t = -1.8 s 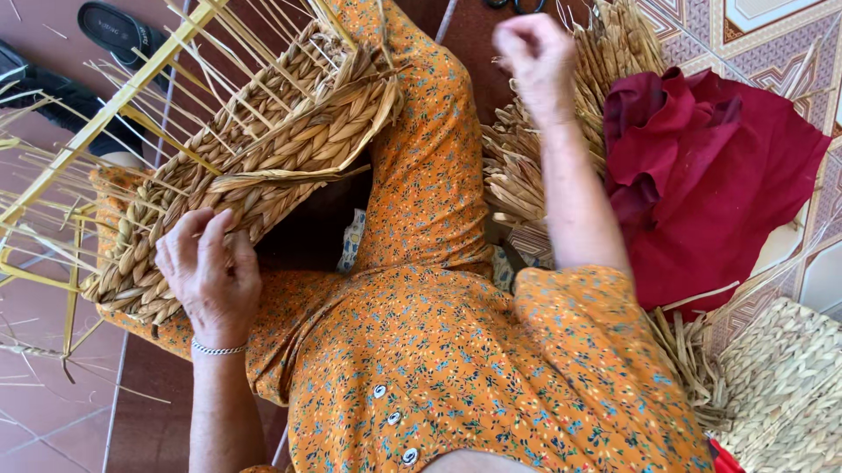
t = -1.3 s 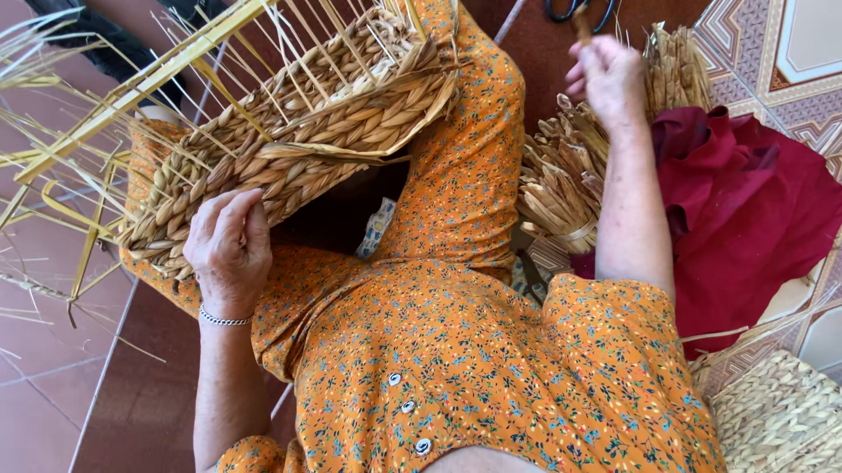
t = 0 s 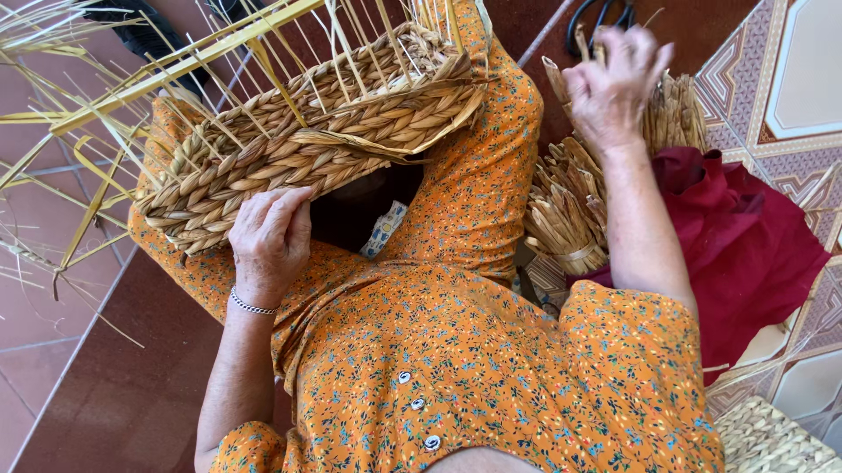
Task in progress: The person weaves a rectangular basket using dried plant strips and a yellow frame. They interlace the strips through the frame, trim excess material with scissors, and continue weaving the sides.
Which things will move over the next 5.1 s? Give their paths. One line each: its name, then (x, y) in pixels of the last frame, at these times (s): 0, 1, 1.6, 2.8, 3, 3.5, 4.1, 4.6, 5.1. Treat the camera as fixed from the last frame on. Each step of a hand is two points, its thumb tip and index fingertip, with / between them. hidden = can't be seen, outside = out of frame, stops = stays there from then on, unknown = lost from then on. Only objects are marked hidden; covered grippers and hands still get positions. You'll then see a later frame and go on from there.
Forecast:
woven basket with yellow frame: (309, 125) (301, 103) (298, 104) (305, 102) (301, 102) (306, 103) (314, 110) (298, 109) (295, 104)
long pale dried plant strip: (585, 50) (460, 74) (461, 78) (490, 79) (493, 80) (457, 89) (489, 97) (442, 72) (434, 32)
brown dried plant strip: (388, 151) (371, 127) (350, 126) (436, 111) (425, 105) (389, 111) (504, 54) (550, 43) (394, 99)
left hand: (307, 198)/(308, 188) (329, 136)/(329, 112) (317, 129)/(314, 108) (354, 94)/(330, 67) (334, 85)/(325, 69) (330, 80)/(301, 39) (363, 66)/(350, 66) (341, 107)/(348, 62) (363, 109)/(342, 71)
right hand: (576, 74)/(582, 72) (351, 89)/(349, 70) (337, 101)/(337, 89) (372, 50)/(391, 52) (371, 56)/(395, 61) (401, 93)/(425, 85) (566, 7)/(584, 8) (414, 90)/(419, 69) (385, 65)/(396, 43)

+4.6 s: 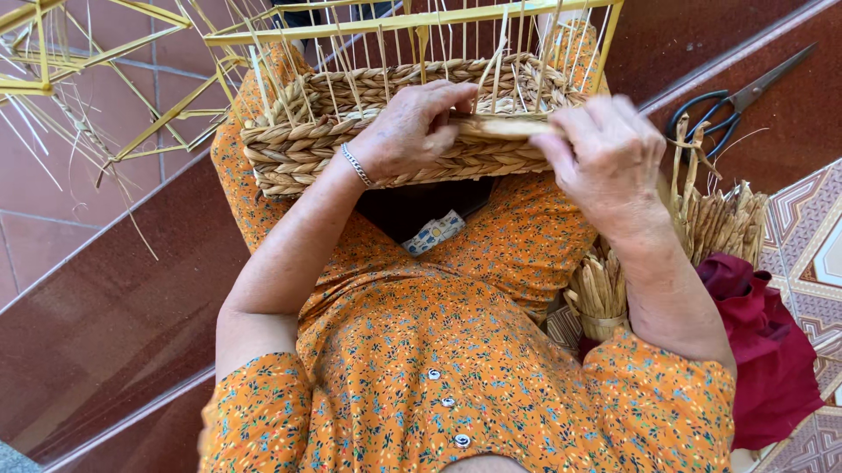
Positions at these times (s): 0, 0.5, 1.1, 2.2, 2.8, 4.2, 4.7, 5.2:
long pale dried plant strip: (566, 131) (578, 95) (616, 131) (564, 159) (624, 169) (679, 111) (650, 170) (648, 136)
brown dried plant strip: (684, 147) (512, 139) (505, 159) (540, 110) (516, 130) (557, 146) (558, 173) (538, 135)
left hand: (454, 124)/(479, 88) (477, 135)/(475, 96) (469, 93)/(457, 57) (501, 132)/(501, 88) (486, 103)/(479, 89) (502, 134)/(518, 104) (500, 98)/(497, 91) (511, 99)/(496, 35)
right hand: (533, 137)/(548, 122) (518, 106)/(536, 90) (501, 121)/(533, 112) (528, 104)/(539, 92) (522, 127)/(548, 129) (546, 106)/(563, 98) (534, 128)/(558, 131) (550, 142)/(564, 128)

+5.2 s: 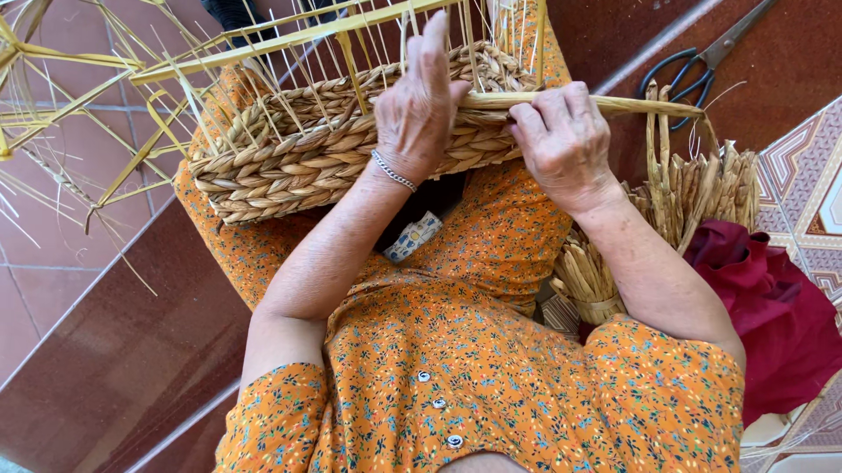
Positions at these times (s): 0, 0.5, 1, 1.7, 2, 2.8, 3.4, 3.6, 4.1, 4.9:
woven basket with yellow frame: (362, 125) (362, 122) (359, 123) (364, 123) (383, 133) (378, 123) (361, 119) stops
long pale dried plant strip: (605, 104) (591, 108) (581, 144) (611, 140) (548, 173) (588, 158) (636, 148) (636, 148) (606, 142) (651, 66)
brown dried plant strip: (493, 118) (517, 125) (521, 108) (510, 114) (562, 148) (603, 110) (620, 99) (614, 95) (564, 96) (568, 120)
left hand: (464, 85)/(430, 22) (476, 84)/(475, 83) (504, 127)/(488, 105) (469, 111)/(465, 101) (466, 111)/(467, 92) (464, 119)/(468, 103) (463, 142)/(467, 132) (466, 134)/(471, 125) (457, 89)/(467, 52) (502, 105)/(504, 76)
right hand: (507, 124)/(517, 108) (514, 130)/(520, 119) (521, 96)/(524, 84) (502, 110)/(535, 109) (593, 157)/(597, 175) (663, 50)/(656, 51) (492, 114)/(509, 109) (488, 111)/(512, 109) (532, 146)/(556, 124) (569, 72)/(576, 70)

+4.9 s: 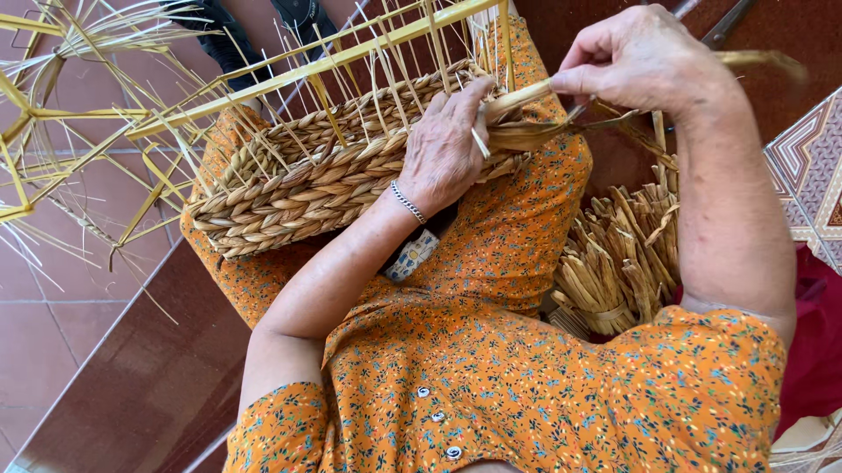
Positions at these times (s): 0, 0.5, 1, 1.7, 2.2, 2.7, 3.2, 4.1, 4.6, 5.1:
woven basket with yellow frame: (345, 145) (348, 147) (346, 151) (348, 146) (344, 143) (346, 138) (353, 139) (296, 108) (383, 121) (393, 123)
long pale dried plant strip: (631, 70) (657, 93) (615, 62) (676, 46) (670, 75) (671, 83) (677, 74) (545, 86) (396, 267) (412, 268)
brown dried plant strip: (553, 130) (519, 141) (552, 142) (487, 24) (483, 17) (488, 9) (581, 21) (632, 30) (523, 166) (445, 180)
left hand: (485, 120)/(484, 92) (478, 113)/(476, 104) (484, 105)/(496, 85) (490, 86)/(475, 69) (492, 84)/(487, 86) (489, 89)/(500, 55) (525, 76)/(510, 86) (472, 5)/(445, 30) (273, 161)/(269, 170) (301, 159)/(290, 171)
right hand: (548, 82)/(557, 79) (503, 116)/(535, 118) (534, 157)/(541, 124) (551, 28)/(551, 17) (505, 44)/(480, 31) (544, 38)/(517, 40) (627, 11)/(619, 30) outside/(656, 1) (528, 138)/(519, 141) (496, 231)/(501, 227)

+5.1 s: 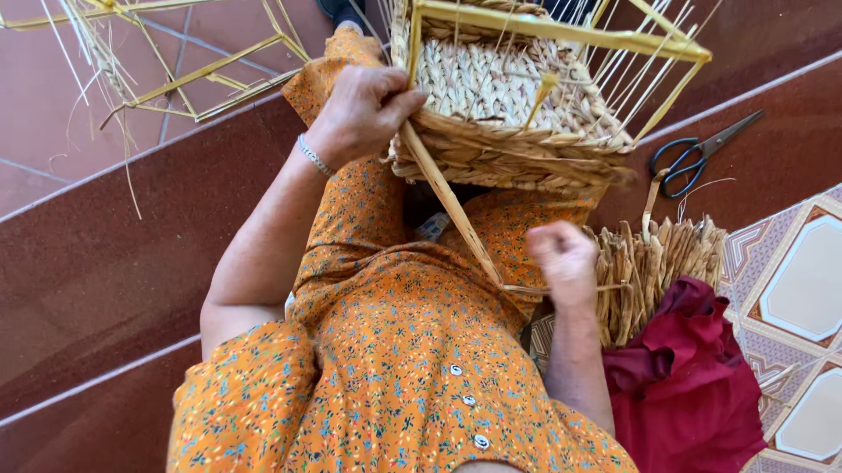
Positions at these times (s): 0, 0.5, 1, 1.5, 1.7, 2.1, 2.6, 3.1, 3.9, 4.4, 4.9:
woven basket with yellow frame: (513, 99) (496, 84) (492, 77) (491, 84) (497, 83) (504, 87) stops
long pale dried plant strip: (467, 230) (635, 162) (614, 142) (677, 107) (651, 97) (642, 157) (581, 142) (495, 151) (488, 155) (564, 202) (672, 174)
brown dried plant strip: (539, 158) (480, 124) (487, 128) (506, 171) (511, 159) (475, 171) (476, 153) (634, 138) (613, 147) (573, 134) (501, 151)
left hand: (420, 95)/(399, 103) (417, 106)/(410, 102) (418, 109)/(405, 48) (450, 122)/(437, 106) (431, 111)/(435, 74) (436, 103)/(436, 92) (455, 98)/(457, 90) (462, 154)/(463, 112) (455, 118)/(449, 111) (476, 96)/(463, 88) (462, 141)/(488, 98)
right hand: (540, 226)/(539, 228) (534, 90)/(534, 83) (530, 113)/(541, 101) (525, 81)/(534, 80) (532, 91)/(540, 84) (471, 119)/(500, 122) (477, 157)/(487, 144) (494, 116)/(502, 107) (481, 120)/(515, 126) (565, 150)/(598, 142) (522, 140)/(550, 137)

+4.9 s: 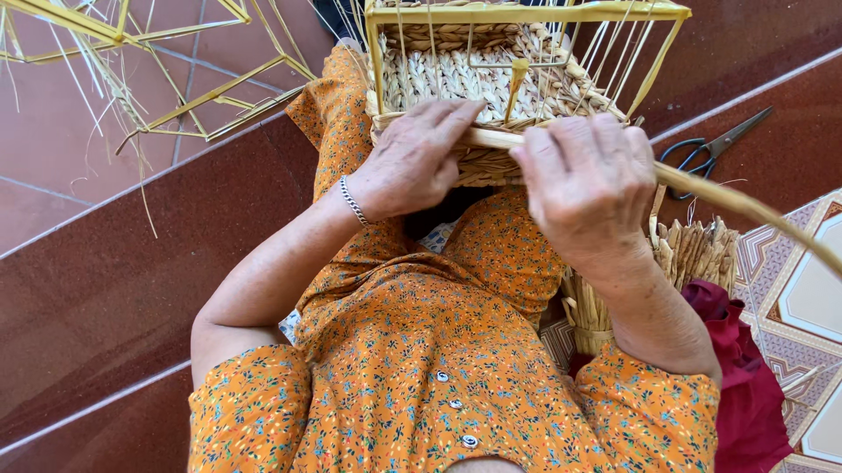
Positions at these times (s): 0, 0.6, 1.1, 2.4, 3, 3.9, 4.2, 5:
woven basket with yellow frame: (497, 92) (495, 92) (495, 96) (488, 97) (487, 98) (455, 138) (464, 136) (448, 133)
long pale dried plant strip: (664, 175) (639, 123) (659, 157) (584, 188) (534, 240) (534, 240) (534, 240) (650, 280)
brown dried plant strip: (493, 158) (499, 163) (506, 170) (490, 35) (507, 75) (550, 225) (601, 190) (570, 191)
left hand: (455, 150)/(478, 107) (459, 149)/(458, 138) (481, 105)/(478, 78) (503, 129)/(486, 102) (426, 147)/(416, 123) (344, 107)/(332, 132) (346, 102)/(329, 91) (470, 177)/(486, 161)
right hand: (511, 147)/(538, 143) (495, 116)/(531, 111) (501, 160)/(536, 146) (518, 101)/(505, 90) (560, 90)/(549, 78) (609, 212)/(581, 222) (688, 212)/(665, 197) (553, 224)/(568, 216)

